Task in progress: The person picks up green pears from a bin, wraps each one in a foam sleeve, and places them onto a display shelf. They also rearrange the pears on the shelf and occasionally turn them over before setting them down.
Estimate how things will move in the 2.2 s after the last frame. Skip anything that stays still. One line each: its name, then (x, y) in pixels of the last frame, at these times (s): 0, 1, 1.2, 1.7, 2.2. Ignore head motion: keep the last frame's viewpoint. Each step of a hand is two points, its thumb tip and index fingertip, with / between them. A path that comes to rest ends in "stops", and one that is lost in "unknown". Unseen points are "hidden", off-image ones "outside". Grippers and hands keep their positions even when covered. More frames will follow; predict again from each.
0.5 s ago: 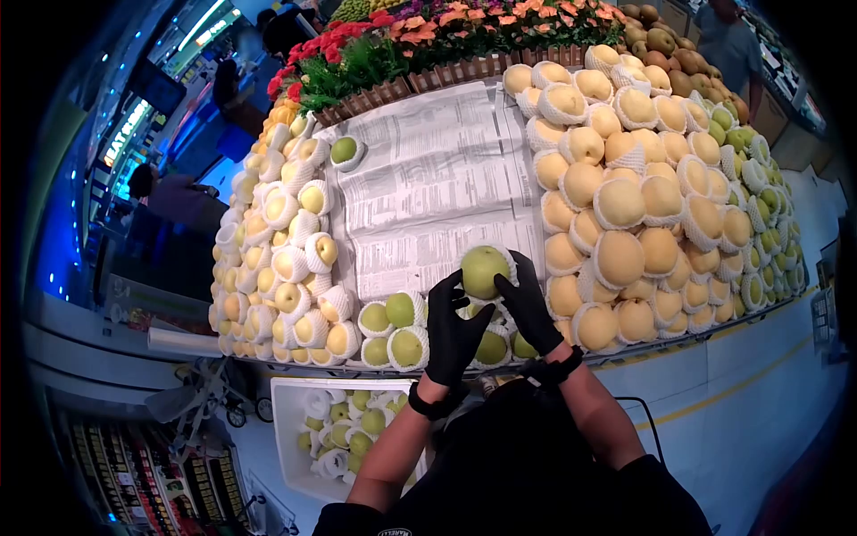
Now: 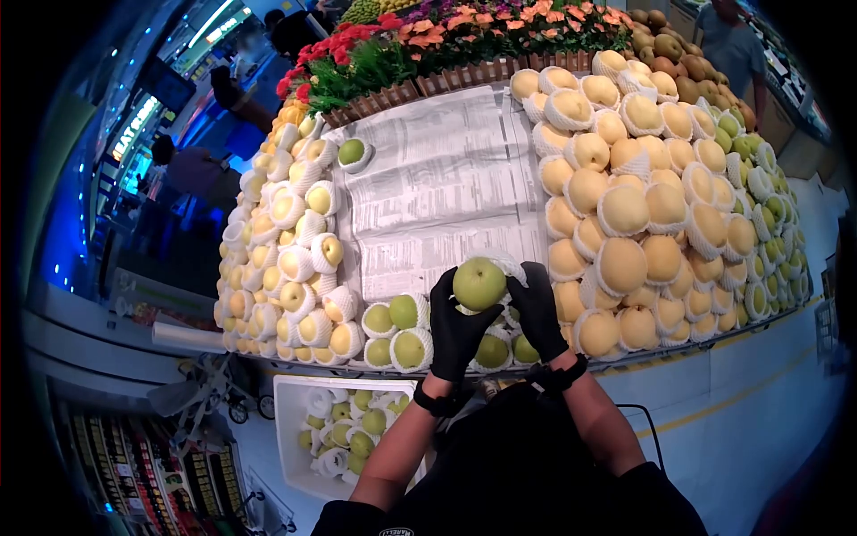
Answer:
green pear: (478, 284) (421, 305) (405, 324) (368, 385) (354, 437)
white foam net sleeve: (506, 279) (495, 319) (480, 323) (445, 345) (411, 383)
left hand: (499, 307)/(459, 271) (416, 317)/(443, 308) (439, 347)/(431, 333) (395, 398)/(378, 379) (372, 447)/(363, 437)
right hand: (508, 281)/(514, 271) (506, 308)/(514, 299) (496, 311)/(502, 303) (457, 332)/(460, 328) (424, 378)/(431, 372)

